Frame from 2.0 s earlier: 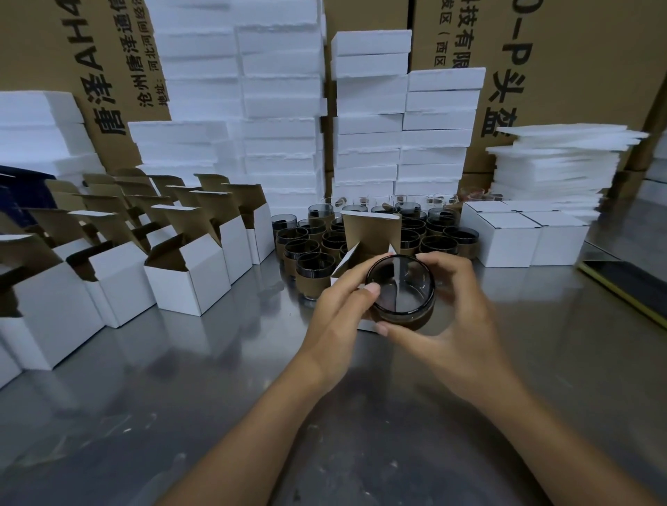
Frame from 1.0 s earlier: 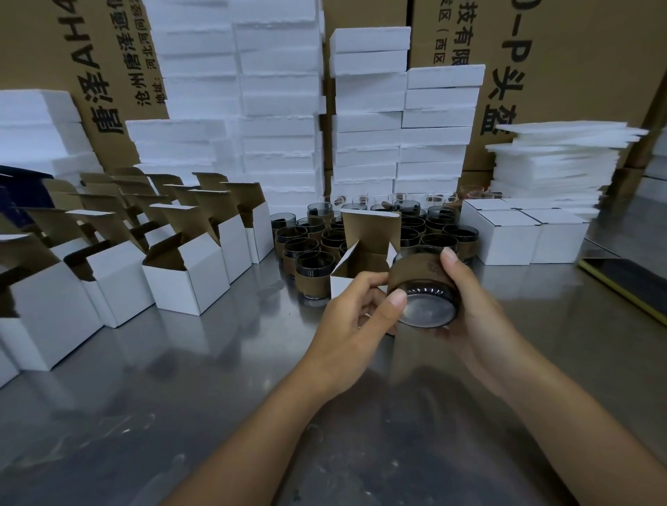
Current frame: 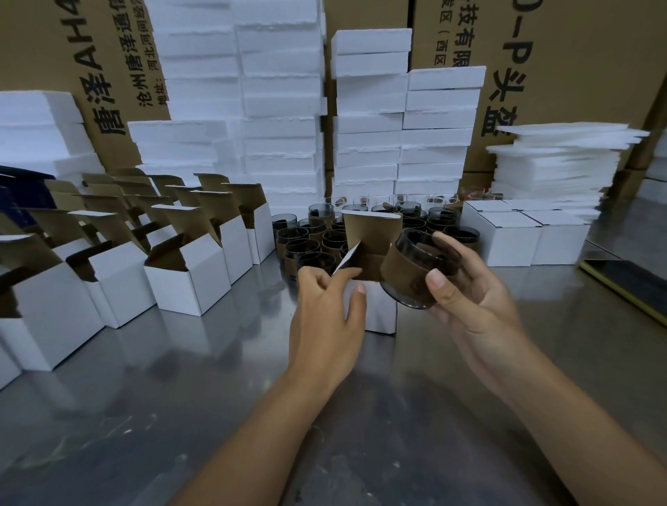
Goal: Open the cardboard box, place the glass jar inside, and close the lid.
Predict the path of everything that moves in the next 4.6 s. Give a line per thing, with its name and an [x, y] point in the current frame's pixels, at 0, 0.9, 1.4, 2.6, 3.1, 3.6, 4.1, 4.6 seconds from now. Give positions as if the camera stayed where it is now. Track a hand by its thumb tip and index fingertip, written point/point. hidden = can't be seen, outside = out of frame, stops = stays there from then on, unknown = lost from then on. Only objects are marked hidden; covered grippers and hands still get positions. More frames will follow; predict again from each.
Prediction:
glass jar with brown sleeve: [419, 268] [424, 261] [416, 270] [413, 298] [413, 298] hidden hidden hidden
small white cardboard box: [370, 290] [417, 317] [416, 319] [416, 317] [414, 321] [412, 326] [409, 324] [402, 318]
left hand: [360, 281]/[361, 261] [405, 305]/[394, 309] [406, 305]/[399, 305] [387, 288]/[368, 251] [386, 294]/[386, 257] [373, 276]/[388, 281] [376, 284]/[386, 282] [374, 292]/[372, 257]
right hand: [427, 284]/[428, 238] [429, 271]/[441, 224] [404, 294]/[416, 291] [423, 284]/[434, 250] [418, 289]/[424, 255] [411, 281]/[403, 272] [415, 277]/[400, 283] [421, 280]/[410, 270]

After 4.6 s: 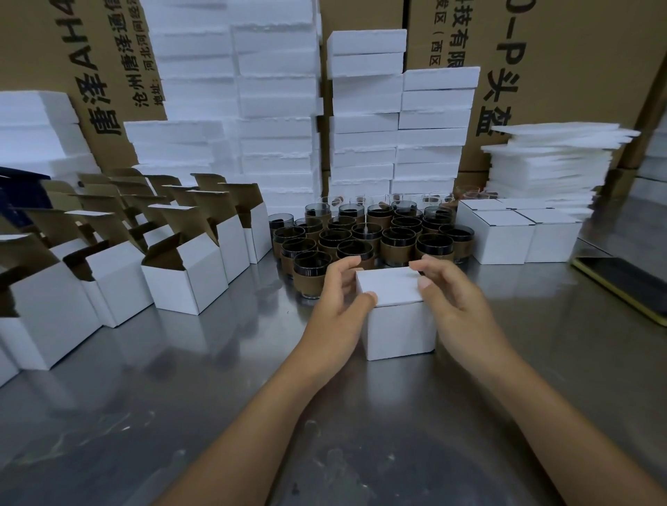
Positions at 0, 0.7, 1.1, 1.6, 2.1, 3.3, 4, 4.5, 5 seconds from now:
small white cardboard box: [397, 314] [437, 305] [548, 280] [561, 259] [567, 254] stops
small white cardboard box: [184, 271] [184, 271] [184, 271] [184, 271] [184, 271] [184, 271] [206, 237] [377, 267] [386, 286]
left hand: [370, 289]/[367, 255] [365, 274]/[363, 263] [366, 283]/[367, 271] [384, 288]/[389, 280] [389, 291]/[391, 282] [165, 270]/[155, 244] [227, 245]/[216, 240] [397, 280]/[385, 275] [401, 298]/[395, 274]
right hand: [415, 277]/[405, 267] [412, 310]/[443, 274] [519, 274]/[563, 250] [537, 259]/[575, 240] [511, 252]/[541, 213] [414, 309]/[412, 313] [412, 312]/[410, 315] [434, 267]/[430, 244] [406, 285]/[403, 243]

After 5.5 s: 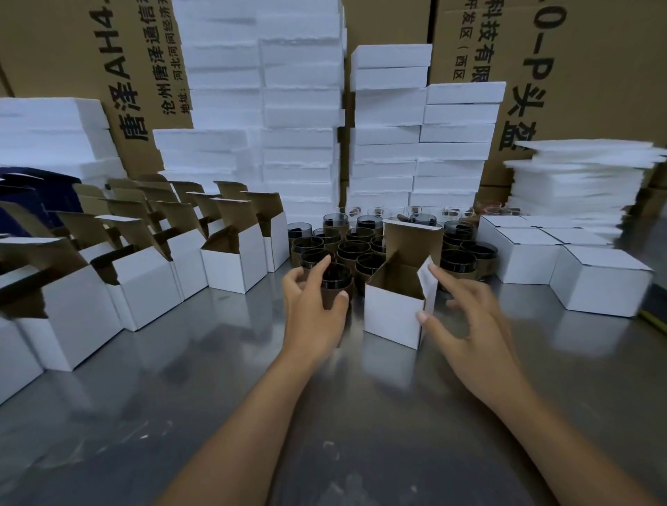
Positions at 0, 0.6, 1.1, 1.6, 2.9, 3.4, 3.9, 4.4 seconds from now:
glass jar with brown sleeve: [336, 286] [328, 298] [386, 289] [410, 295] [433, 309] [424, 298] [423, 298] [429, 299]
small white cardboard box: [400, 297] [418, 261] stops
left hand: [344, 287]/[334, 254] [341, 303]/[325, 297] [391, 289]/[371, 258] [393, 291]/[390, 277] [395, 291]/[424, 299] [400, 301]/[406, 266] [400, 294]/[407, 269] [398, 291]/[414, 281]
right hand: [420, 313]/[428, 266] [418, 316]/[425, 267] [403, 319]/[421, 278] [425, 302]/[404, 285] [414, 325]/[423, 293] [401, 337]/[421, 271] [402, 337]/[418, 275] [445, 285]/[402, 297]

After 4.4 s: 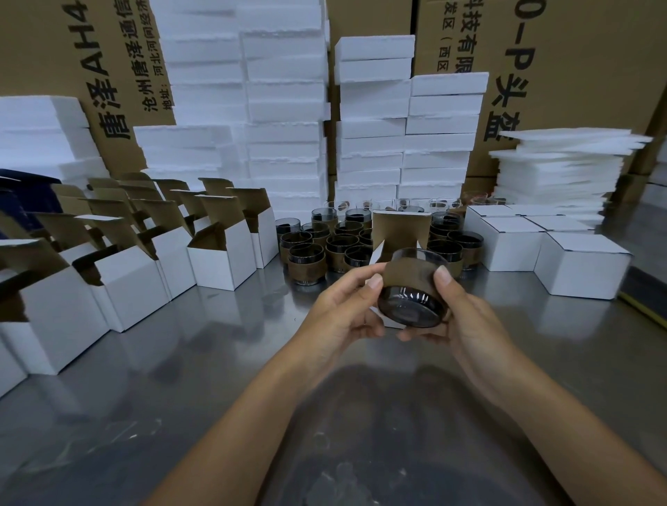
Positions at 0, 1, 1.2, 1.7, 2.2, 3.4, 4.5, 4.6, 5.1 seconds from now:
glass jar with brown sleeve: [415, 288] [410, 288] [413, 281] [426, 266] [427, 265] [412, 296] [415, 307] [415, 307] hidden
small white cardboard box: [398, 245] [398, 245] [398, 245] [394, 294] [423, 326] [418, 326] [416, 328] stops
left hand: [384, 281]/[400, 271] [367, 290]/[391, 266] [365, 294]/[392, 273] [383, 297]/[387, 280] [408, 306]/[402, 306] [412, 312]/[394, 312] [389, 298]/[389, 256] [393, 298]/[396, 269] [394, 288]/[399, 286]
right hand: [428, 272]/[388, 287] [407, 314]/[405, 270] [408, 314]/[411, 262] [403, 299]/[431, 249] [410, 287]/[427, 246] [411, 301]/[413, 312] [426, 293]/[426, 270] [432, 289]/[423, 279] [415, 298]/[412, 279]

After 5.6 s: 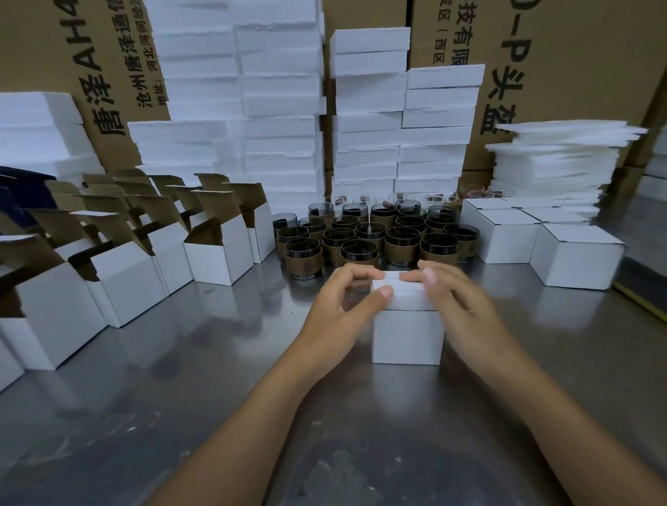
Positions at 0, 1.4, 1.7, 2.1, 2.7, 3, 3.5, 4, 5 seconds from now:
small white cardboard box: [407, 320] [513, 282] [508, 263] [514, 255] [521, 256] stops
small white cardboard box: [219, 248] [219, 248] [219, 248] [219, 248] [219, 248] [219, 248] [220, 250] [253, 264] [388, 287]
left hand: [389, 289]/[390, 278] [358, 265]/[382, 266] [357, 268]/[385, 268] [368, 265]/[396, 266] [353, 274]/[355, 262] [256, 264]/[238, 241] [224, 257]/[216, 242] [270, 257]/[258, 263] [395, 296]/[384, 269]
right hand: [425, 274]/[398, 278] [499, 276]/[513, 258] [503, 259]/[509, 240] [526, 254]/[525, 227] [459, 310]/[447, 284] [450, 312]/[441, 311] [449, 308]/[441, 310] [453, 308]/[447, 311] [411, 296]/[416, 239]

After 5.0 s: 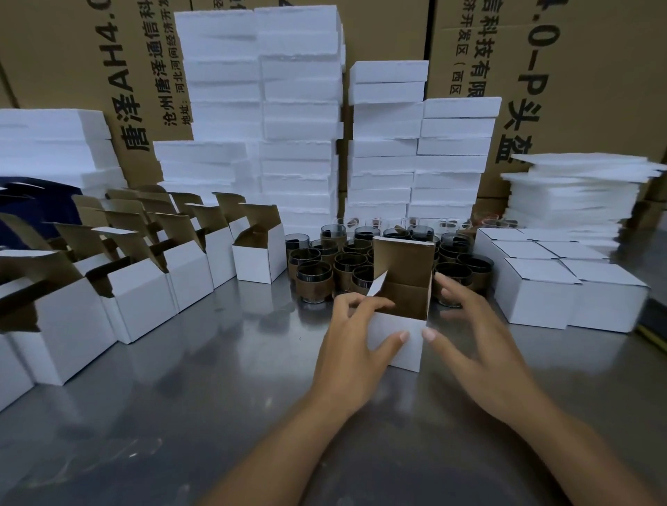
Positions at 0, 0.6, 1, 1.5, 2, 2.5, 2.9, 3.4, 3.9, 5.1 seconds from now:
glass jar with brown sleeve: [364, 281] [364, 281] [366, 287] [350, 319] [380, 301] [420, 311] [421, 313] [439, 300] [441, 300] [420, 314]
small white cardboard box: [399, 321] [412, 317] stops
left hand: [406, 330]/[396, 301] [350, 296]/[351, 263] [373, 306]/[374, 280] [367, 323]/[356, 311] [405, 314]/[359, 261] [401, 303]/[401, 285] [402, 305]/[406, 290] [391, 299]/[410, 283] [389, 299]/[413, 286] [402, 314]/[406, 279]
right hand: [423, 333]/[430, 275] [422, 320]/[433, 273] [439, 320]/[453, 268] [432, 330]/[450, 271] [402, 338]/[434, 279] [406, 328]/[432, 277] [411, 324]/[444, 288] [461, 297]/[433, 290] [465, 301]/[441, 277] [398, 350]/[437, 277]

